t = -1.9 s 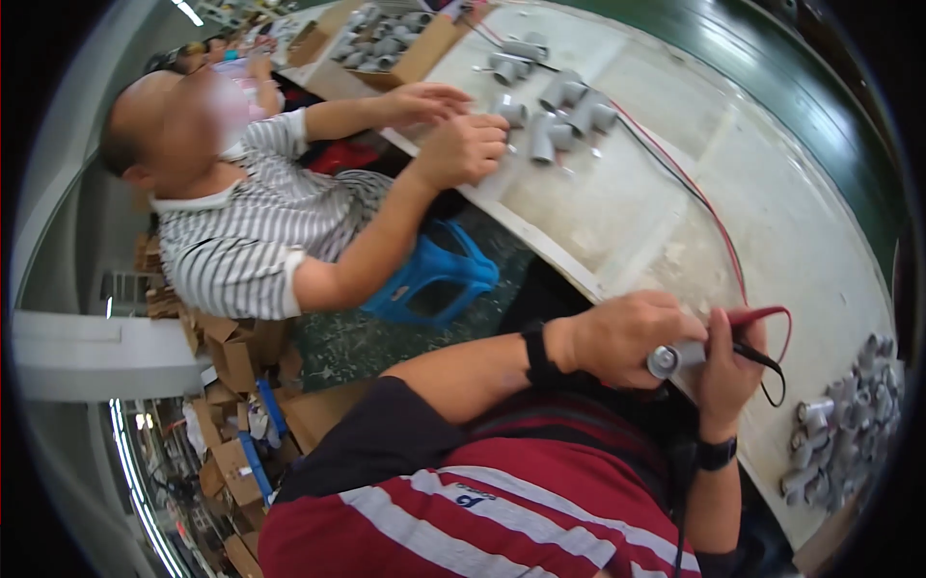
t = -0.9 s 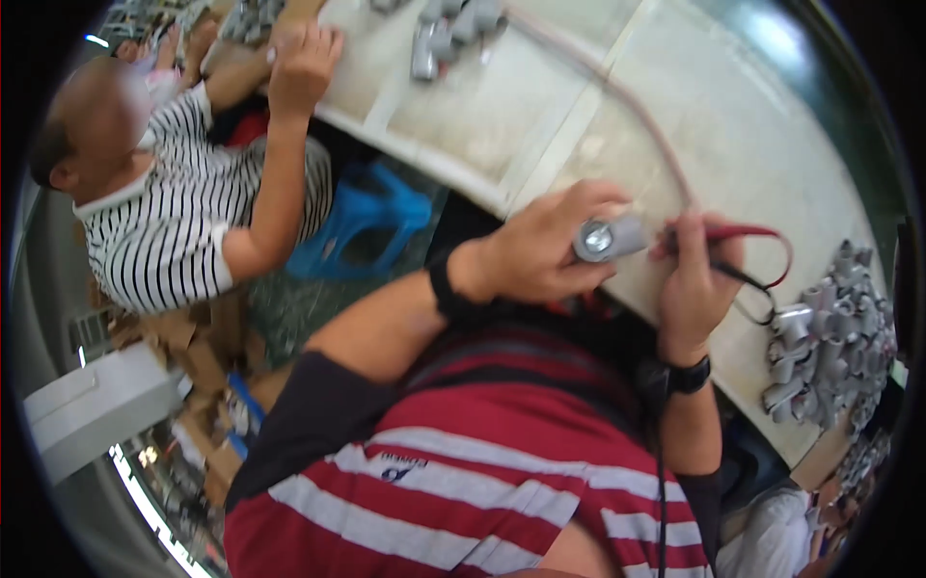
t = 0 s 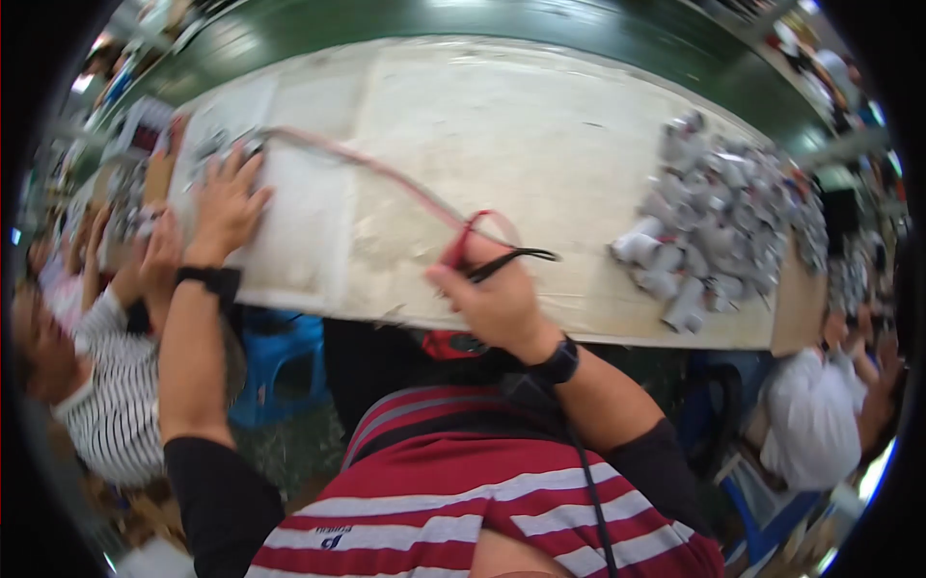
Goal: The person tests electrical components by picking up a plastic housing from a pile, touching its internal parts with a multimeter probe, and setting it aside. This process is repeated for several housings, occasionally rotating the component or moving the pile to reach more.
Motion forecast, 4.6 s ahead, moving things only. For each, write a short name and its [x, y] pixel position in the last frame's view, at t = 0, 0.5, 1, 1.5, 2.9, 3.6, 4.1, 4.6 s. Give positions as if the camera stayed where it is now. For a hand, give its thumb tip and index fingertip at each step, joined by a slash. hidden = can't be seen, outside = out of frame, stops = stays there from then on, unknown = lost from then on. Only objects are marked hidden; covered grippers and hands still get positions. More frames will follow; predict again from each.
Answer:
red and black test probes: [472, 260] [460, 295] [487, 326] [512, 272] [477, 218] [431, 216] [431, 226] [439, 232]
gray plastic housing: hidden hidden [630, 138] [460, 107] [361, 284] [368, 299] [375, 314] [386, 312]
left hand: [265, 187]/[256, 151] [620, 140]/[668, 103] [599, 148]/[607, 121] [453, 122]/[464, 84] [382, 299]/[354, 242] [389, 310]/[370, 261] [397, 327]/[387, 286] [405, 324]/[397, 287]
right hand: [432, 270]/[444, 268] [448, 313]/[457, 304] [468, 325]/[472, 319] [472, 289]/[481, 288] [444, 207]/[450, 205] [397, 222]/[408, 219] [399, 233]/[410, 227] [401, 237]/[414, 231]

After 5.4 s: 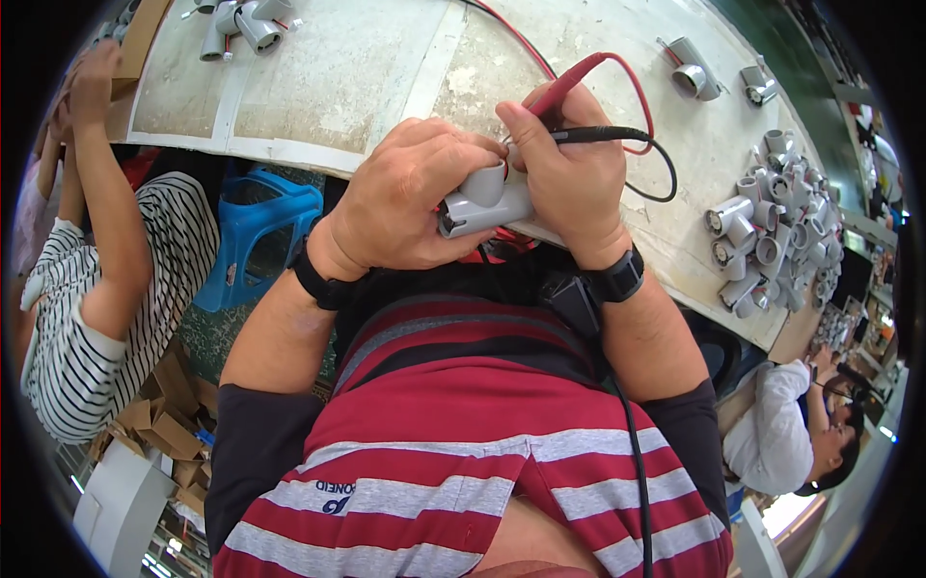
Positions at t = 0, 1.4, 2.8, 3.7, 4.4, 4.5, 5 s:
red and black test probes: [553, 120] [558, 115] [603, 182] [558, 173] [605, 166] [630, 161] [604, 131]
gray plastic housing: [485, 202] [489, 190] [319, 36] stops
gray plastic housing: [692, 71] [692, 71] [692, 71] [692, 71] [493, 48] [475, 72] [481, 112]
left hand: [482, 213]/[499, 159] [476, 211]/[506, 155] [607, 209]/[629, 191] [681, 74]/[705, 65] [531, 52]/[517, 29] [508, 86]/[487, 50] [516, 149]/[477, 93]
right hand: [506, 106]/[524, 103] [516, 100]/[531, 100] [557, 190]/[554, 164] [541, 184]/[548, 166] [564, 172]/[570, 167] [586, 153]/[582, 153] [564, 111]/[562, 109]

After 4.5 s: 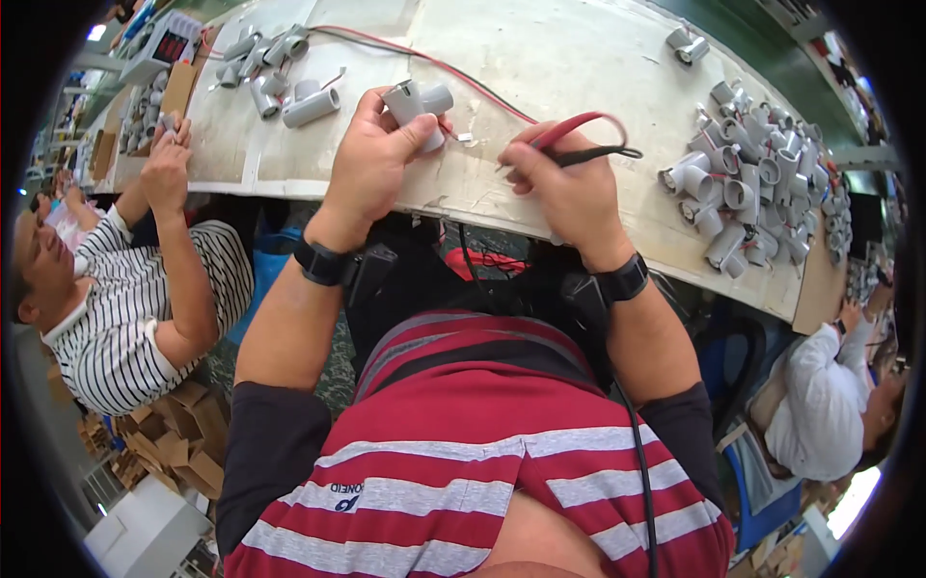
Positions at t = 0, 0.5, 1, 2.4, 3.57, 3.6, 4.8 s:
red and black test probes: [553, 147] [527, 131] [517, 125] [519, 136] [518, 166] [522, 166] [549, 139]
gray plastic housing: [417, 113] [423, 141] [431, 156] [448, 189] hidden hidden [294, 99]
gray plastic housing: [687, 45] [687, 45] [687, 45] [687, 45] [687, 45] [687, 45] [409, 181]
left hand: [437, 116]/[423, 95] [455, 162]/[420, 128] [462, 182]/[421, 141] [452, 203]/[463, 166] [360, 46]/outside [403, 37]/outside [423, 187]/[415, 139]
right hand: [510, 151]/[512, 153] [488, 124]/[491, 124] [476, 125]/[484, 127] [485, 131]/[488, 128] [487, 178]/[494, 176] [490, 179]/[497, 177] [515, 128]/[510, 130]

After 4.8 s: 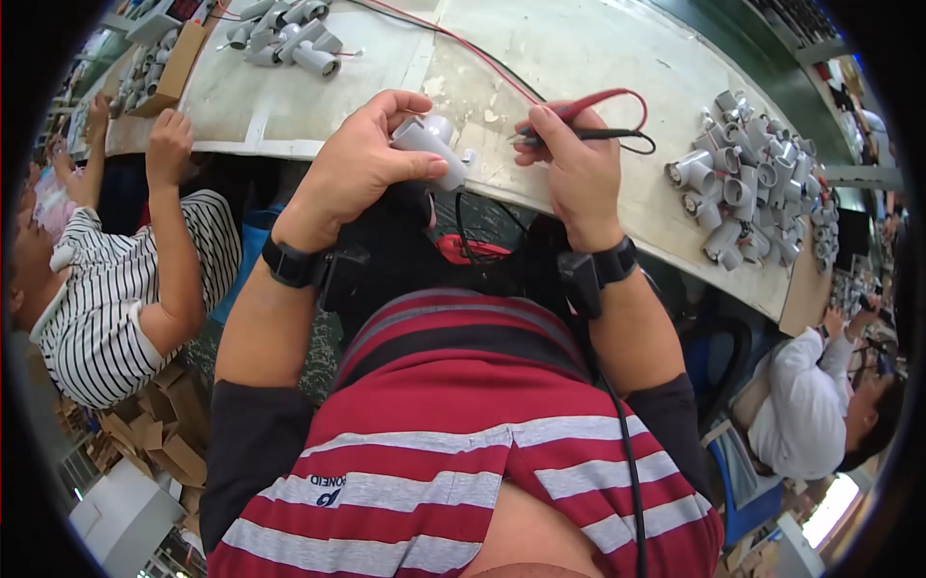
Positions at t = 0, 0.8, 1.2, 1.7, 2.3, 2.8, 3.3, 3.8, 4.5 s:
red and black test probes: [570, 124] [532, 123] [530, 129] [526, 131] [531, 133] [539, 136] [565, 147] [529, 153] [528, 167]
gray plastic housing: [431, 149] [456, 167] [448, 177] [457, 191] [455, 180] [469, 168] [401, 47] hidden hidden
gray plastic housing: hidden hidden hidden hidden hidden hidden hidden [726, 102] [733, 84]
left hand: [444, 157]/[436, 111] [470, 200]/[470, 134] [456, 211]/[472, 148] [448, 211]/[472, 154] [473, 208]/[476, 144] [485, 206]/[484, 138] [404, 70]/[396, 31] [366, 8]/outside [707, 81]/[722, 75]
right hand: [539, 110]/[532, 112] [493, 120]/[496, 123] [490, 128]/[499, 128] [489, 130]/[496, 128] [494, 132]/[499, 130] [504, 132]/[507, 132] [544, 134]/[540, 130] [507, 146]/[508, 145] [506, 175]/[514, 176]

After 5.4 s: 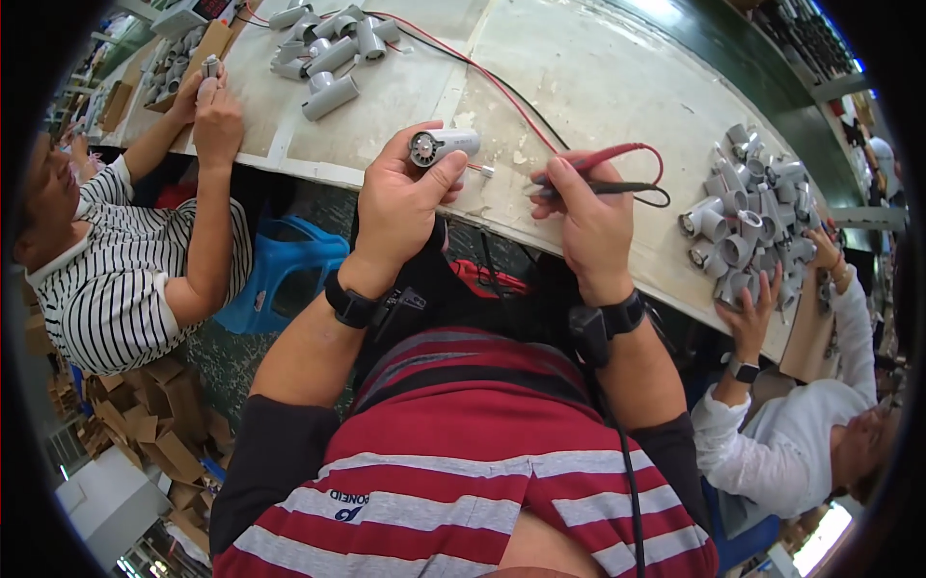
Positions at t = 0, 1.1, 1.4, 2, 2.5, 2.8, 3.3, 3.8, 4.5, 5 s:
red and black test probes: [584, 176] [542, 157] [543, 156] [557, 166] [548, 159] [538, 180] [519, 183] [530, 200] [541, 166] [527, 148]
gray plastic housing: [443, 146] [436, 147] [436, 147] [444, 150] [453, 141] [375, 92] hidden hidden hidden hidden
gray plastic housing: hidden [608, 57] [608, 57] [608, 57] [608, 57] [608, 57] [608, 57] [541, 77] [425, 129] [435, 147]
left hand: [458, 151]/[447, 129] [460, 148]/[448, 142] [462, 150]/[449, 140] [477, 162]/[456, 138] [459, 156]/[430, 123] [399, 102]/[363, 71] [378, 41]/[368, 22] [618, 77]/[615, 77] [441, 151]/[415, 114] [459, 173]/[429, 133]
right hand: [557, 160]/[550, 159] [505, 147]/[512, 147] [505, 145]/[512, 145] [526, 152]/[526, 156] [514, 146]/[514, 149] [500, 166]/[502, 161] [484, 176]/[495, 173] [500, 197]/[502, 199] [509, 154]/[507, 151] [496, 133]/[499, 134]

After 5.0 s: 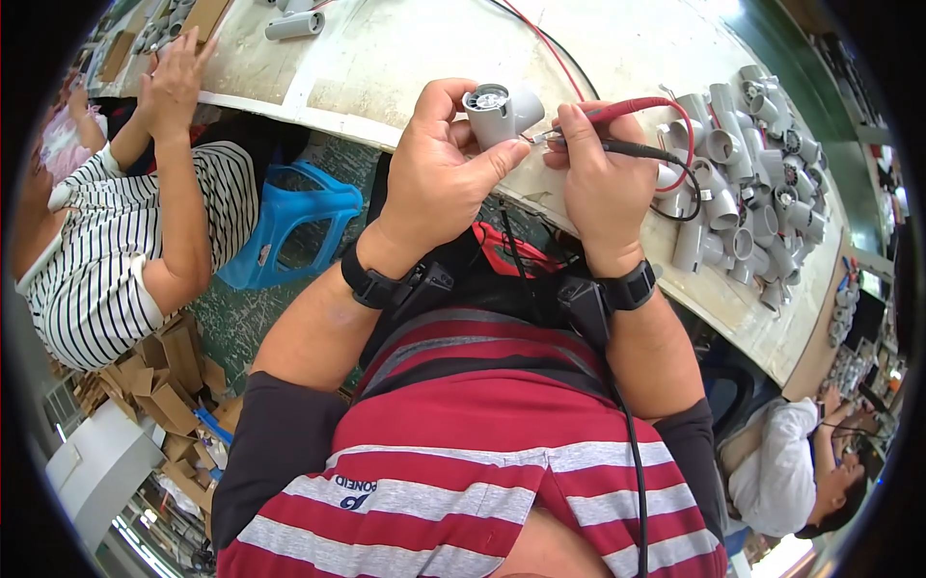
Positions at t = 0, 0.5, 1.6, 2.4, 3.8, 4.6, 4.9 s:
red and black test probes: [600, 130] [604, 125] [602, 135] [611, 134] [582, 180] [600, 130] [598, 121]
gray plastic housing: [501, 113] [502, 119] [515, 108] [520, 98] [360, 13] stops
gray plastic housing: hidden hidden hidden hidden [557, 15] [513, 73] [496, 97]
left hand: [521, 146]/[488, 93] [521, 156]/[493, 99] [525, 150]/[506, 88] [521, 133]/[503, 60] [577, 43]/[569, 0] unknown
right hand: [568, 106]/[568, 107] [566, 108]/[570, 109] [567, 113]/[566, 115] [573, 112]/[570, 111] [545, 178]/[551, 177] [562, 111]/[560, 112] [553, 110]/[558, 111]

